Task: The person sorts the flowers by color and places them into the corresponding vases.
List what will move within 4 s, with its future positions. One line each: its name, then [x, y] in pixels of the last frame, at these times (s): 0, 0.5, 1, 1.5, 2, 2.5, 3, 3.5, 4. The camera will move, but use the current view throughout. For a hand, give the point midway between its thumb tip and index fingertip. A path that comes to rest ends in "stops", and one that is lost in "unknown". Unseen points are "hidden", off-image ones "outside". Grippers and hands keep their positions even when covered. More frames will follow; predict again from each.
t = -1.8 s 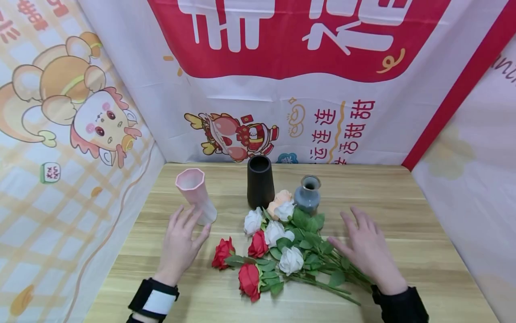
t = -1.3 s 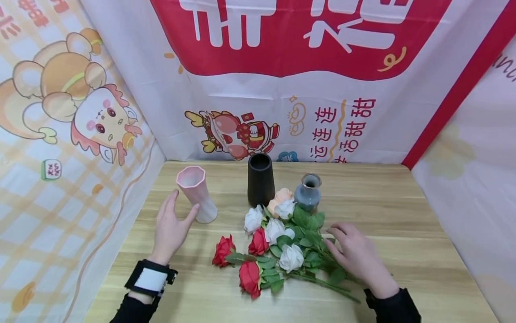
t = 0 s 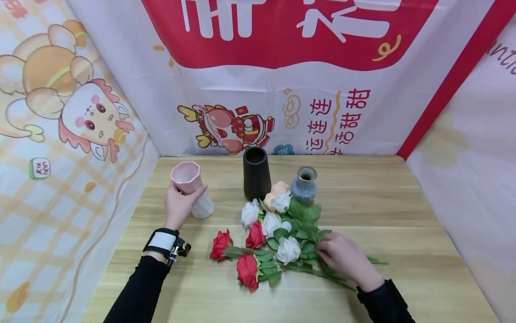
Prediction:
white rose with leafy stem: [288, 250] [288, 250] [288, 250] [289, 252] [289, 245] [295, 225] [300, 206] [314, 186] [312, 187]
right hand: [314, 253] [316, 253] [316, 251] [321, 257] [321, 253] [326, 244] [326, 231] [332, 218] [339, 215]

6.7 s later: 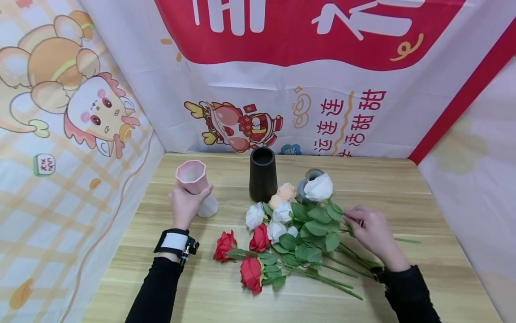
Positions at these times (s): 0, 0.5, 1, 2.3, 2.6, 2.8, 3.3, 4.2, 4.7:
white rose with leafy stem: [318, 188] [307, 215] [303, 223] [305, 210] [303, 212] [307, 214] [307, 214] [310, 210] [308, 210]
right hand: [339, 215] [343, 218] [338, 219] [330, 224] [330, 226] [331, 227] [359, 232] [364, 238] [363, 232]

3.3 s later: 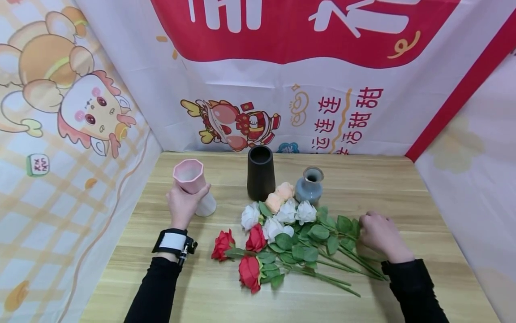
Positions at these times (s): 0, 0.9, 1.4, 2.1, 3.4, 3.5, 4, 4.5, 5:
white rose with leafy stem: [306, 213] [308, 208] [306, 208] [306, 210] [314, 154] [312, 151] [318, 121] [348, 110] [316, 103]
right hand: [357, 230] [362, 235] [361, 230] [365, 216] [351, 195] [348, 193] [321, 190] [298, 184] [273, 173]

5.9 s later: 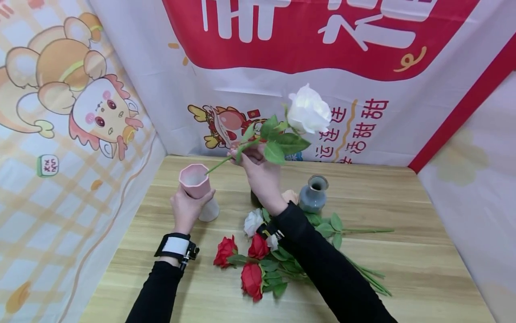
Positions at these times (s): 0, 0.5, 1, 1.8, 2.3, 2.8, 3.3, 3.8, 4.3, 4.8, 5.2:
white rose with leafy stem: [308, 111] [247, 120] [207, 116] [165, 128] [161, 159] stops
right hand: [232, 150] [203, 160] [192, 170] [190, 177] [200, 173] [212, 186] [231, 197] [245, 203] [267, 214] [316, 218] [339, 219]

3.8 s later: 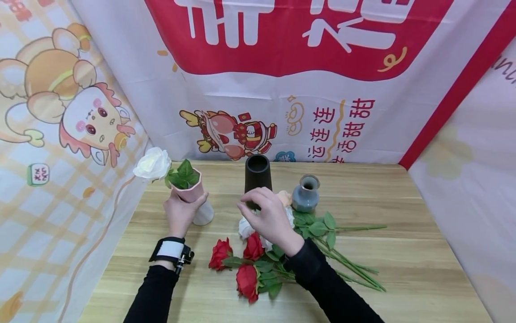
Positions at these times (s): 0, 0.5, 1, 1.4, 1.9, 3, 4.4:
white rose with leafy stem: [289, 215] [289, 215] [289, 215] [289, 215] [289, 215] [284, 220] [281, 228]
right hand: [236, 204] [257, 214] [306, 217] [330, 217] [338, 218] [338, 233] [335, 235]

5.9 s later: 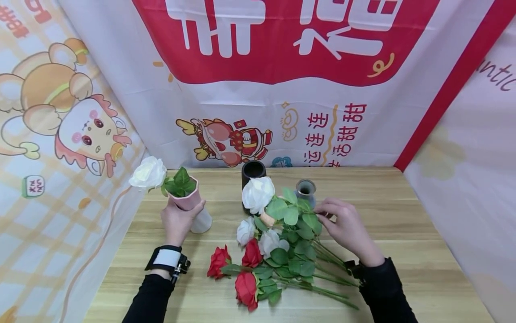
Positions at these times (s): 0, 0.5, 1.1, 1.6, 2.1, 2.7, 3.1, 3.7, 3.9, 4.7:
white rose with leafy stem: [258, 195] [267, 166] [303, 135] [319, 125] [341, 116] [328, 100] [332, 95] [312, 91] [309, 99] [237, 134]
right hand: [311, 215] [303, 208] [297, 202] [297, 194] [286, 183] [265, 166] [259, 152] [237, 145] [233, 143] [192, 172]

